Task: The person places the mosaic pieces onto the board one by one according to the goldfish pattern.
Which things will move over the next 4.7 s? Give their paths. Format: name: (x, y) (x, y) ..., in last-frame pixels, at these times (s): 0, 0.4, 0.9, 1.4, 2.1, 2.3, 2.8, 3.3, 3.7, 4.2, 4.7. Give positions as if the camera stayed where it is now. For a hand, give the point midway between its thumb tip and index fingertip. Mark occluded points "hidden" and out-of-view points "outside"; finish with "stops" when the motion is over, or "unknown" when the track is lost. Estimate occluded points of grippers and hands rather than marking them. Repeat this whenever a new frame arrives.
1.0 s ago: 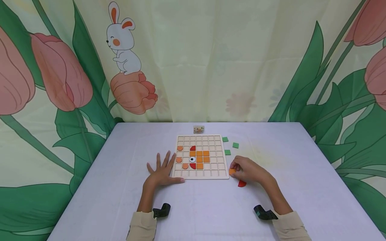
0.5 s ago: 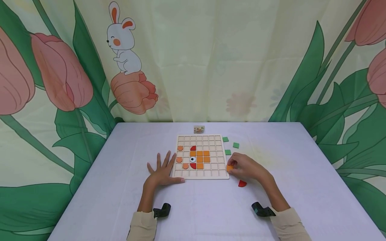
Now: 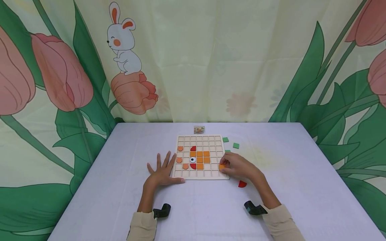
orange square tile: (222, 167) (215, 167) (209, 166) stops
right hand: (223, 169) (216, 168) (210, 168) (208, 168) (207, 168) (207, 168) (208, 168) (211, 167) (219, 166) (228, 161) (231, 153)

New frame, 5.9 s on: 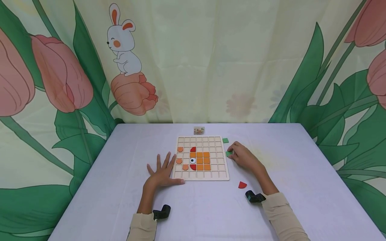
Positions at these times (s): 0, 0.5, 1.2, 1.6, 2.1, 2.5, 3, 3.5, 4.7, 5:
green square tile: (229, 154) (229, 151) (219, 147) (217, 147) (214, 145) (213, 144) stops
right hand: (231, 155) (231, 152) (221, 148) (219, 148) (216, 146) (214, 144) (213, 144) (213, 144) (220, 141) (224, 141)

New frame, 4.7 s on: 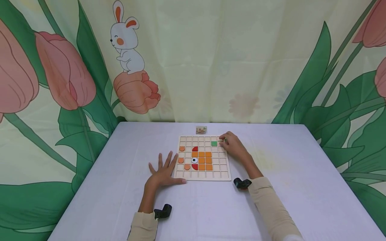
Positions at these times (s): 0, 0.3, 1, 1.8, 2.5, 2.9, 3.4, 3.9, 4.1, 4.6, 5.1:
green square tile: hidden (227, 140) (228, 142) (228, 141) (225, 143) (221, 146) (216, 148) stops
right hand: (222, 141) (227, 141) (229, 141) (230, 142) (227, 144) (223, 147) (217, 149) stops

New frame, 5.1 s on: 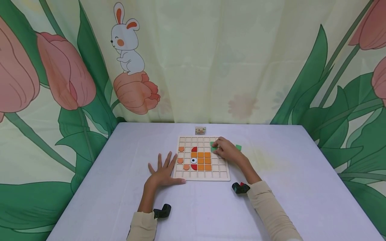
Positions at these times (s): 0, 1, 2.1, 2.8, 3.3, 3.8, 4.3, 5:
green square tile: (238, 147) hidden (239, 147) (234, 149) (231, 148) (226, 149) (223, 149) (220, 149)
right hand: (215, 150) (226, 146) (241, 149) (236, 150) (232, 149) (227, 149) (224, 150) (222, 150)

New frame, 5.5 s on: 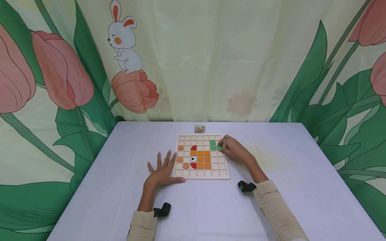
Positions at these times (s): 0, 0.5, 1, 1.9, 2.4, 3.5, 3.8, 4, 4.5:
red quarter-circle tile: (242, 184) (242, 184) (242, 184) (242, 184) (242, 184) (240, 175) (239, 175) (239, 175) (237, 173)
right hand: (221, 149) (221, 149) (224, 147) (231, 160) (239, 172) (240, 179) (240, 179) (239, 178) (237, 176)

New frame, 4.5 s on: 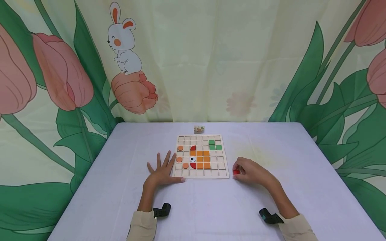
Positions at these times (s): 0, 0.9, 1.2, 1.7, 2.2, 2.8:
red quarter-circle tile: (236, 173) (225, 167) (221, 165) (215, 165) stops
right hand: (236, 175) (225, 170) (220, 169) (214, 168) stops

